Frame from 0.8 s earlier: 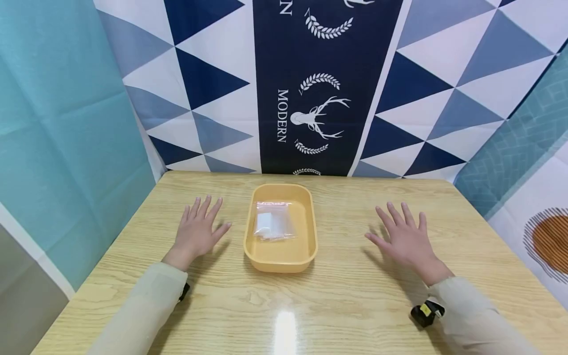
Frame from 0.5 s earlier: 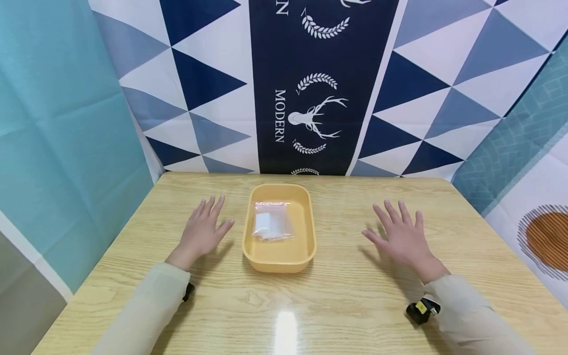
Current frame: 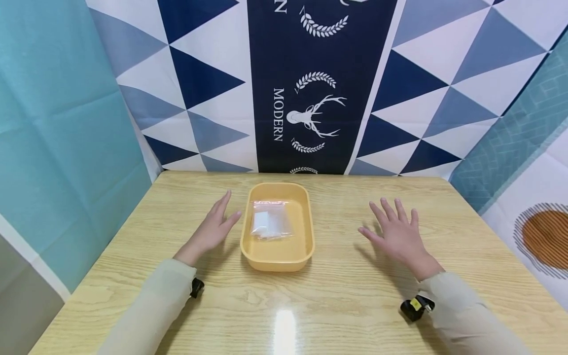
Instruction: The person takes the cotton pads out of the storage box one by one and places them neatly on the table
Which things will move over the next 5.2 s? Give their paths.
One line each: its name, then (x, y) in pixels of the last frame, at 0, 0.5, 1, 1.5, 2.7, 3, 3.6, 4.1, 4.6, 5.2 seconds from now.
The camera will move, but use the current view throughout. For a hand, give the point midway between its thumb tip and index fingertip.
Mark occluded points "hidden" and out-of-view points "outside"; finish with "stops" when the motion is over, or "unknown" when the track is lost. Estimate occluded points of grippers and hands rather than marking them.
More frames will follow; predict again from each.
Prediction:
left hand: (243, 199) (248, 198) (255, 208) (258, 214) unknown

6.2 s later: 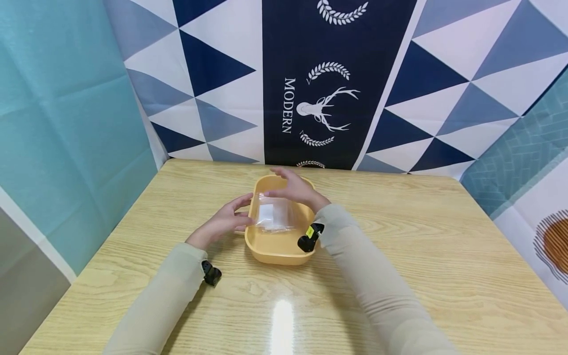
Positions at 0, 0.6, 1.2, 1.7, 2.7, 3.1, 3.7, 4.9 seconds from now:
white cotton pad in clear zip bag: (271, 212) (271, 212) (269, 213) (270, 211) (272, 200) (274, 198) (282, 194) (321, 191)
right hand: (277, 181) (273, 196) (274, 216) (275, 214) (276, 203) (279, 200) (286, 194) (325, 190)

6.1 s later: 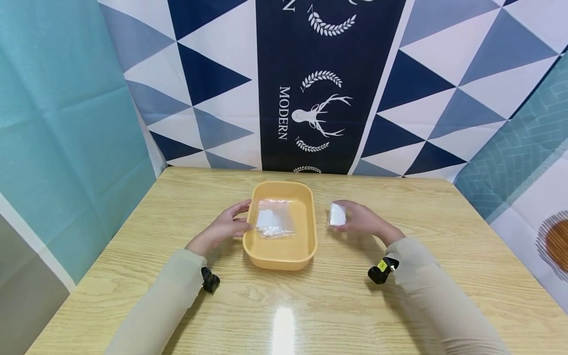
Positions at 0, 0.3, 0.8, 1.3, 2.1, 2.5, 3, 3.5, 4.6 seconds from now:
white cotton pad in clear zip bag: (338, 215) (337, 220) stops
right hand: (344, 215) (342, 222) (341, 228) (340, 228) (339, 227) (339, 217) (338, 204) unknown

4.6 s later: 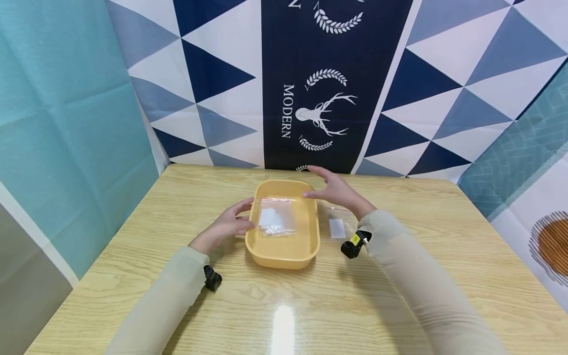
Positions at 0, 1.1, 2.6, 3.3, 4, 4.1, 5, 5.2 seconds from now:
white cotton pad in clear zip bag: (272, 216) (272, 216) (272, 216) (269, 215) (268, 207) (268, 205) (275, 194) (277, 194)
right hand: (315, 181) (284, 177) (273, 207) (274, 217) (275, 212) (275, 209) (282, 195) (284, 195)

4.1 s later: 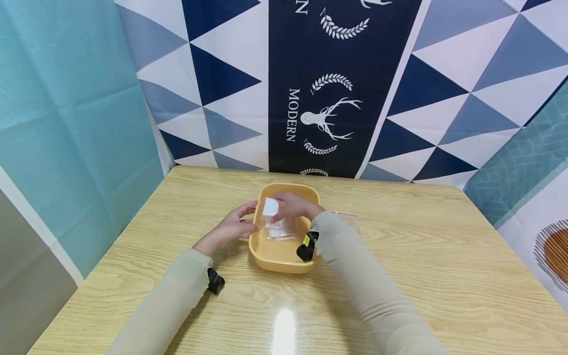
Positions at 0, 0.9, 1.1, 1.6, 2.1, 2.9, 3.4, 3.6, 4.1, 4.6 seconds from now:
white cotton pad in clear zip bag: (272, 208) (279, 197) (281, 197) (288, 199) (303, 205) (338, 215) (359, 222) (367, 223) (375, 225) (373, 231)
right hand: (279, 212) (286, 199) (288, 198) (294, 200) (309, 205) (345, 215) (367, 223) (374, 224) (383, 226) (380, 234)

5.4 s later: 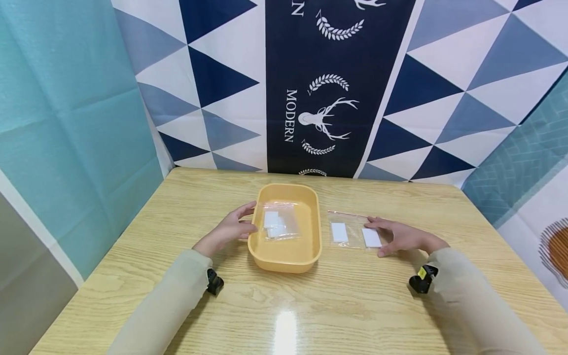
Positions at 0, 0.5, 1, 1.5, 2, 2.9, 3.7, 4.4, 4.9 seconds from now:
right hand: (380, 239) (382, 239) (384, 228) (377, 212) (363, 204) (337, 192) (316, 182) (299, 177) (290, 181)

